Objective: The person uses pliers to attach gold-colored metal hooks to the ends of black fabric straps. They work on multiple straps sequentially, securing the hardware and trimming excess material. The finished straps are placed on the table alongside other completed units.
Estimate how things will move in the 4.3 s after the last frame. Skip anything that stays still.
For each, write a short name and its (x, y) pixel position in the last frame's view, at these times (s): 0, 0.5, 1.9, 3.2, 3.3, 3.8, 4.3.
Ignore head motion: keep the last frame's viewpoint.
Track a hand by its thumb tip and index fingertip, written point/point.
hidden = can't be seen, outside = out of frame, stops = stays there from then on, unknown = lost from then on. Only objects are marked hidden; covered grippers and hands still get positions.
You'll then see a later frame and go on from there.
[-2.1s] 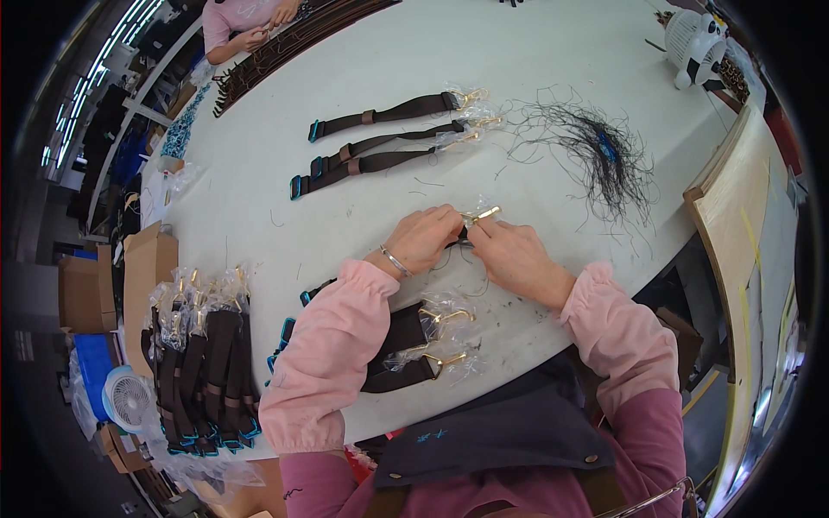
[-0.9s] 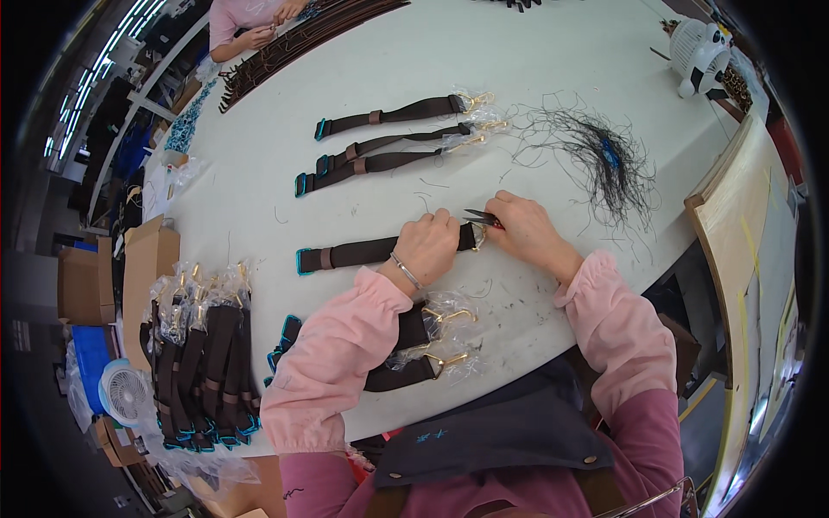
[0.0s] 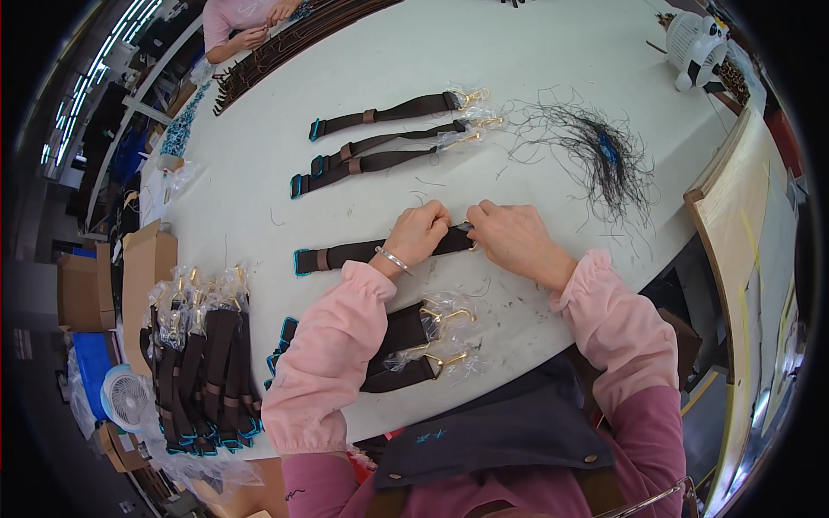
small thread snips: (466, 228) (466, 227) (471, 250) (487, 229) (485, 232) (497, 221) (484, 233)
black strap with gold hook and teal buckle: (386, 251) (385, 251) (385, 251) (416, 255) (417, 255) (415, 258) (352, 276)
left hand: (442, 222)/(442, 226) (441, 221)/(441, 226) (449, 204)/(449, 213) (474, 213)/(472, 214) (475, 213)/(473, 214) (454, 210)/(442, 199) (287, 313)/(281, 301)
right hand: (477, 234)/(482, 226) (475, 234)/(481, 223) (477, 259)/(486, 249) (493, 240)/(500, 228) (493, 240)/(498, 228) (496, 226)/(502, 208) (472, 250)/(483, 232)

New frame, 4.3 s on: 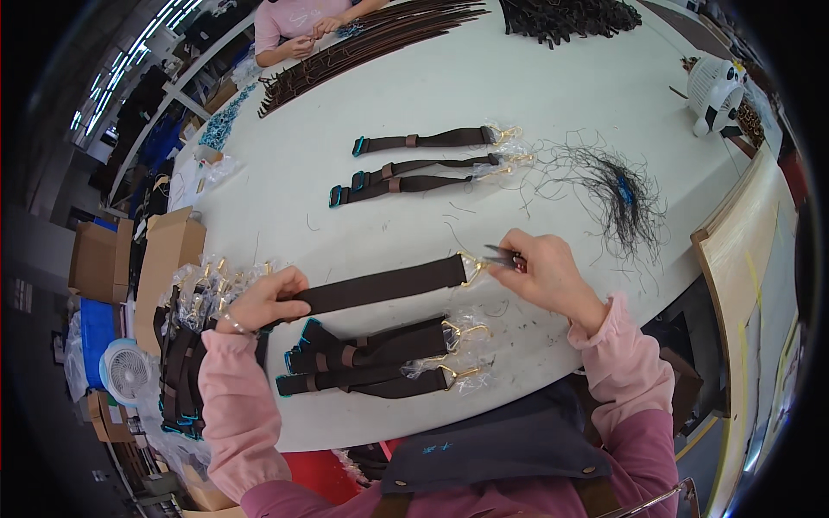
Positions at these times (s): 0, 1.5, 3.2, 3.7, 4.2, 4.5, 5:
small thread snips: (506, 258) (471, 245) (491, 219) (493, 230) (492, 245) stops
black strap with gold hook and teal buckle: (378, 286) (401, 338) hidden hidden hidden hidden hidden
black strap with gold hook and teal buckle: (404, 185) (393, 265) (417, 280) (415, 284) stops
left hand: (312, 313)/(307, 301) (430, 279)/(436, 244) (463, 264)/(459, 249) (465, 256)/(462, 251) stops
right hand: (494, 272)/(505, 256) (478, 254)/(467, 224) (500, 228)/(505, 224) (496, 243)/(505, 229) (496, 253)/(497, 243) stops

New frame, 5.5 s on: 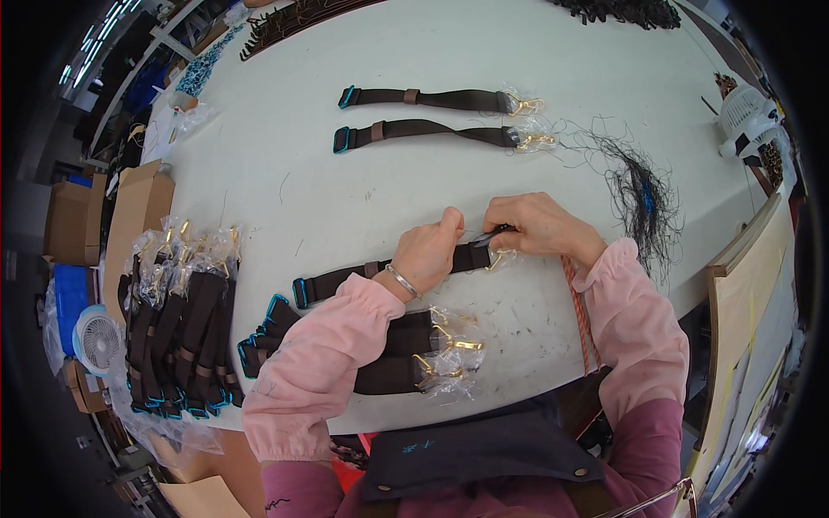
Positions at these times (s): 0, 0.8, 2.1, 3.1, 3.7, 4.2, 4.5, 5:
small thread snips: (494, 233) (515, 219) (495, 265) (488, 265) (483, 262) (517, 241) (496, 244) (522, 233)
left hand: (454, 232)/(454, 226) (448, 223)/(445, 218) (480, 249)/(485, 236) (464, 261)/(465, 250) (467, 253)/(466, 249) (411, 264)/(419, 247) (411, 249)/(414, 238) (463, 248)/(452, 233)
right hand: (495, 247)/(499, 234) (512, 238)/(517, 222) (499, 275)/(511, 268) (493, 279)/(504, 272) (500, 281)/(500, 271) (509, 260)/(524, 246) (506, 248)/(514, 239) (527, 245)/(532, 238)

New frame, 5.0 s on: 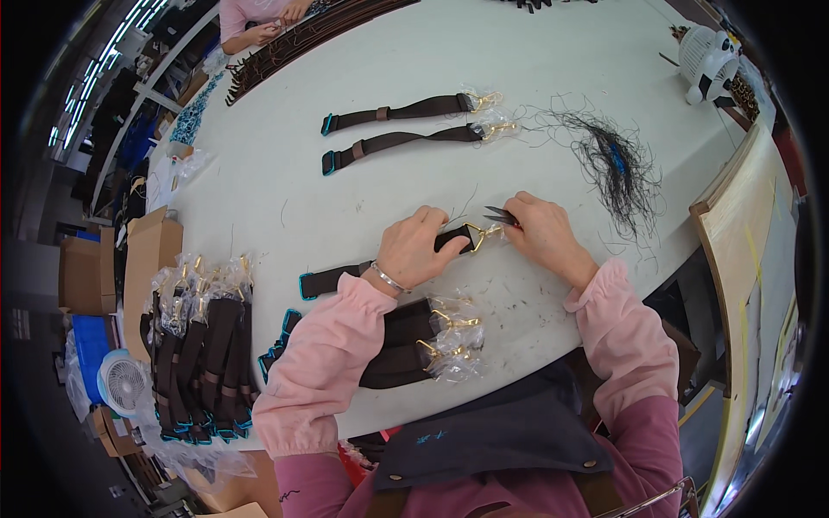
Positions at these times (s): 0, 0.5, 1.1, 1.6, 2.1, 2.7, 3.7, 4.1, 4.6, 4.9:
small thread snips: (503, 216) (469, 211) (466, 227) (466, 230) (466, 229) (464, 231) (479, 258) (470, 257) (480, 247) (483, 253)
right hand: (509, 226)/(513, 219) (476, 226)/(484, 212) (475, 235)/(477, 227) (475, 235)/(478, 227) (474, 234)/(479, 227) (473, 235)/(478, 228) (483, 269)/(492, 256) (478, 270)/(484, 258) (484, 256)/(492, 246) (490, 265)/(496, 251)

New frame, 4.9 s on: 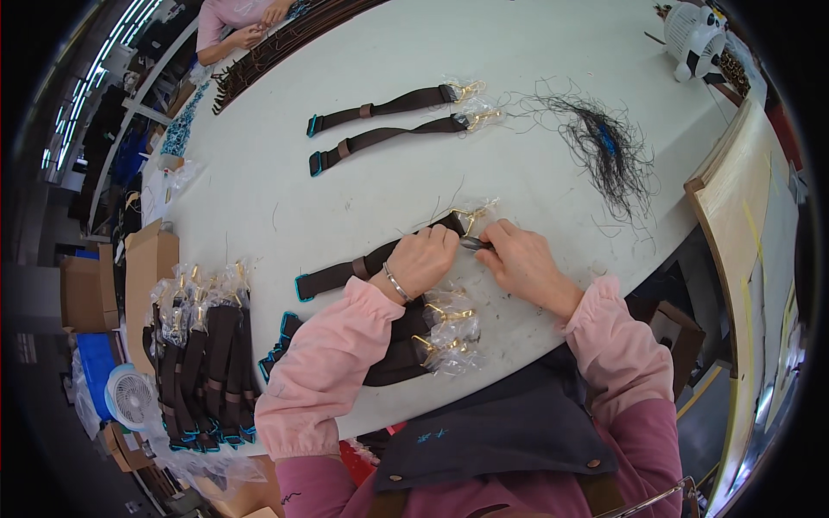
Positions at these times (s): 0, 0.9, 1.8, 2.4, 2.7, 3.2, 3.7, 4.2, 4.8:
small thread snips: (475, 243) (491, 239) (467, 237) (495, 234) (471, 268) (413, 220) (511, 151) (520, 153) (472, 198)
black strap with gold hook and teal buckle: (385, 259) (385, 258) (385, 261) (391, 259) (386, 252) (369, 282) (360, 293) (365, 283) (365, 283)
black strap with gold hook and teal buckle: (382, 107) (382, 107) (382, 107) (382, 107) (382, 107) (382, 107) (382, 107) (383, 109) (342, 216)
black strap with gold hook and teal buckle: (386, 132) (386, 132) (386, 132) (386, 132) (386, 132) (386, 132) (386, 132) (389, 134) (361, 255)
left hand: (443, 250)/(444, 242) (443, 252)/(444, 247) (448, 233)/(445, 233) (426, 222)/(419, 194) (382, 268)/(377, 245) (366, 286)/(395, 267) (355, 296)/(366, 273) (382, 132)/(354, 103) (347, 263)/(310, 223)
right hand: (483, 254)/(489, 241) (492, 252)/(502, 238) (488, 251)/(482, 241) (491, 251)/(490, 221) (483, 274)/(475, 247) (418, 228)/(435, 210) (513, 157)/(520, 140) (525, 157)/(524, 131) (467, 209)/(475, 195)

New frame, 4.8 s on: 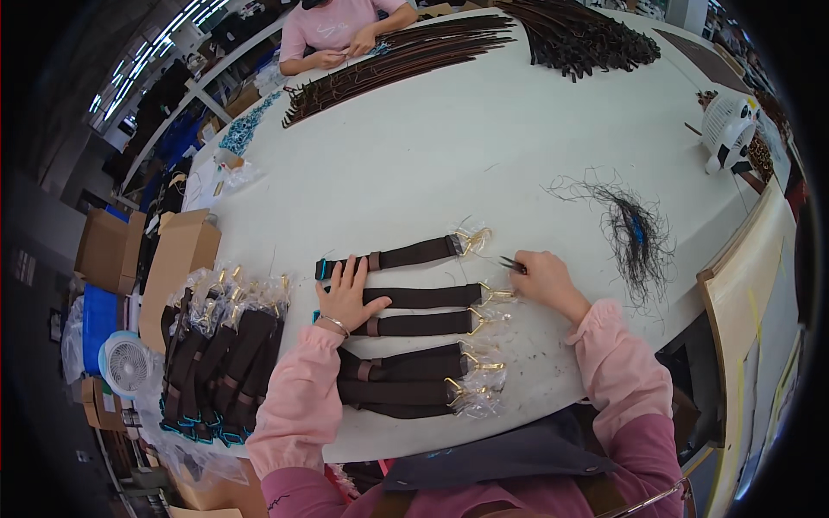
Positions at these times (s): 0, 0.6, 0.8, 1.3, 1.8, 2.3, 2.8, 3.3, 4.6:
small thread snips: (514, 265) (476, 245) (491, 288) (519, 284) (516, 375) (519, 294) (484, 233) (503, 233) (471, 249)
black strap with gold hook and teal buckle: (402, 325) (397, 341) (399, 344) (378, 311) (400, 412) (414, 414) (414, 414) (414, 414) hidden
black strap with gold hook and teal buckle: (392, 258) (391, 258) (389, 259) (389, 259) (389, 259) (389, 259) (399, 269) (401, 280) (397, 281)
left hand: (388, 302)/(361, 257) (439, 394)/(429, 340) (411, 377)/(407, 340) (330, 344)/(329, 324) (357, 435)/(358, 379) (366, 383)/(366, 339) (450, 257)/(447, 241) (459, 257)/(457, 245) (454, 244)/(456, 241)
right hand: (509, 275)/(517, 264) (473, 256)/(479, 235) (485, 298)/(490, 275) (509, 307)/(519, 312) (518, 376)/(515, 370) (502, 305)/(510, 288) (479, 245)/(486, 231) (502, 242)/(507, 239) (482, 253)/(483, 249)

